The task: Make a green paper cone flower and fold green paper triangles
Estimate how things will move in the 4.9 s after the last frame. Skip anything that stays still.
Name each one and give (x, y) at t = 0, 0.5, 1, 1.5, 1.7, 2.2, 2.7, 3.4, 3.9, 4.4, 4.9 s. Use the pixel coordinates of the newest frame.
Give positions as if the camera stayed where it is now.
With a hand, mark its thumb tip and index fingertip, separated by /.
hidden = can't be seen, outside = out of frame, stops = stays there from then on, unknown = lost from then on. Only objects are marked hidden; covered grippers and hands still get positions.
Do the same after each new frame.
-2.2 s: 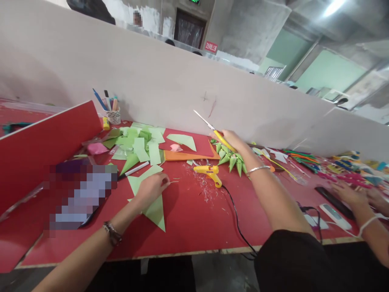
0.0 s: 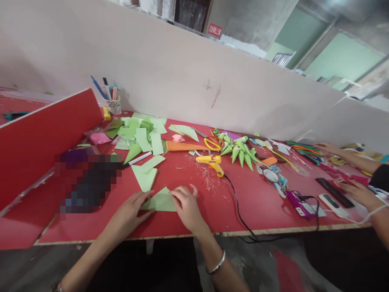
light green folded paper: (161, 201) (171, 197) (174, 205) (175, 200) (174, 200) (174, 197) stops
left hand: (152, 208)/(154, 195) (158, 209)/(161, 211) (161, 216)/(171, 212) (163, 203)/(158, 209) (163, 201)/(156, 209) (163, 197)/(156, 204) (163, 197)/(156, 203) (153, 200)/(168, 200) (153, 203)/(168, 201) stops
right hand: (175, 196)/(167, 194) (173, 208)/(167, 206) (187, 213)/(180, 214) (183, 203)/(185, 212) (183, 202)/(185, 209) (183, 196)/(186, 203) (183, 195)/(186, 202) (183, 194)/(186, 202) (166, 212)/(159, 204) (179, 215)/(176, 206) (201, 216)/(197, 208)

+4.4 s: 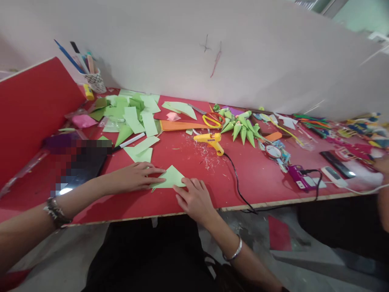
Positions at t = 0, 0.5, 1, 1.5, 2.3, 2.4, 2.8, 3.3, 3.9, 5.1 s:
light green folded paper: (171, 178) (172, 178) (170, 175) (169, 177) (172, 184) (171, 190) (163, 190) (164, 194) (172, 171) (175, 183)
left hand: (150, 186)/(165, 181) (151, 186)/(166, 182) (157, 185)/(167, 178) (174, 162)/(167, 165) (165, 178)/(155, 185) (165, 179)/(155, 188) (151, 181)/(134, 193) (161, 180)/(155, 188) (145, 166)/(157, 156) (166, 179)/(171, 177)
right hand: (177, 196)/(173, 187) (199, 195)/(194, 188) (179, 182)/(176, 176) (176, 163)/(182, 171) (180, 173)/(177, 176) (177, 176)/(175, 179) (198, 174)/(197, 181) (166, 185)/(172, 189) (185, 167)/(187, 177) (189, 168)/(183, 174)

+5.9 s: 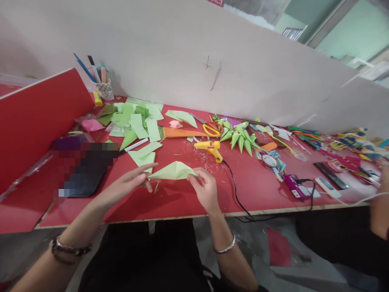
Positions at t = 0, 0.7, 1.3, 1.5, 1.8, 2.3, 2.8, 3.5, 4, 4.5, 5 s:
light green folded paper: (174, 171) (169, 184) (166, 186) (167, 187) (163, 182) (165, 170) (167, 169) (171, 170) (167, 177) (168, 179) (167, 183)
left hand: (151, 176)/(159, 164) (162, 180)/(162, 178) (161, 181)/(164, 181) (157, 177)/(161, 173) (161, 180)/(164, 171) (159, 174)/(161, 177) (164, 179)/(164, 183) (167, 179)/(165, 183) (163, 181)/(162, 187) (163, 184)/(165, 188) (167, 190)/(169, 189)
right hand: (188, 175)/(187, 179) (172, 183)/(176, 188) (168, 187)/(172, 190) (168, 186)/(172, 189) (168, 186)/(171, 189) (174, 177)/(181, 168) (171, 176)/(169, 177) (171, 177)/(169, 178) (167, 184)/(165, 181) (168, 186)/(168, 184) (169, 184)/(170, 181)

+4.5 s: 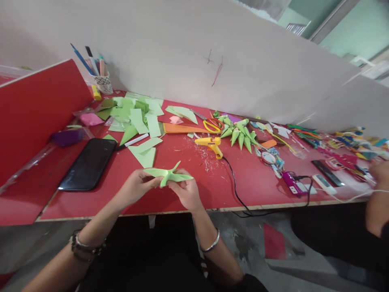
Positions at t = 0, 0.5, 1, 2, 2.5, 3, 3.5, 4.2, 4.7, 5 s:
left hand: (164, 179)/(165, 183) (168, 185)/(169, 184) (164, 176)/(170, 182) (168, 181)/(163, 189) (167, 176)/(160, 187) (171, 178)/(165, 195) (171, 181)/(161, 203) (172, 187)/(167, 204) (169, 179)/(170, 196) (168, 177)/(156, 190)
right hand: (168, 181)/(169, 179) (169, 179)/(170, 176) (170, 179)/(171, 179) (173, 175)/(174, 185) (172, 176)/(172, 187) (170, 179)/(175, 194) (171, 178)/(171, 192) (171, 180)/(171, 195) (175, 176)/(175, 186) (175, 179)/(174, 189)

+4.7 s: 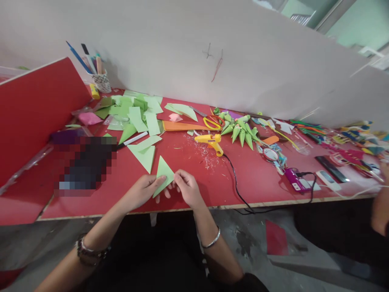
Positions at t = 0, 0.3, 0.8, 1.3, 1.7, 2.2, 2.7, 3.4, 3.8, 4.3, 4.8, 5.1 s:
left hand: (168, 178)/(170, 194) (167, 176)/(156, 189) (164, 171)/(165, 182) (161, 171)/(164, 181) (168, 179)/(162, 191) (167, 176)/(161, 189) (165, 170)/(163, 182) (169, 180)/(169, 196) (174, 179)/(171, 192) (172, 177)/(171, 192) (166, 177)/(166, 188) (169, 181)/(165, 192)
right hand: (174, 174)/(175, 184) (175, 178)/(174, 187) (170, 185)/(167, 173) (173, 177)/(171, 179) (172, 177)/(173, 172) (172, 180)/(171, 173) (180, 182)/(170, 179) (177, 176)/(177, 179) (175, 176)/(173, 177) (174, 176)/(175, 185) (172, 177)/(173, 184) (171, 180)/(173, 189)

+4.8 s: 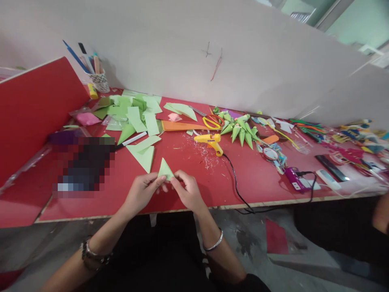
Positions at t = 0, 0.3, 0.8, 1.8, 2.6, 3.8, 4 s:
light green folded paper: (165, 170) (166, 176) (172, 184) (163, 183) (164, 176) (167, 151) (167, 151)
left hand: (166, 178)/(165, 189) (168, 182)/(165, 193) (168, 181)/(162, 193) (164, 173)/(161, 182) (162, 180)/(157, 194) (136, 160)/(141, 149) (144, 161)/(150, 144)
right hand: (171, 178)/(172, 185) (170, 181)/(173, 190) (172, 178)/(176, 181) (168, 180)/(164, 183) (170, 175)/(169, 181) (174, 159)/(172, 149) (169, 168)/(161, 155)

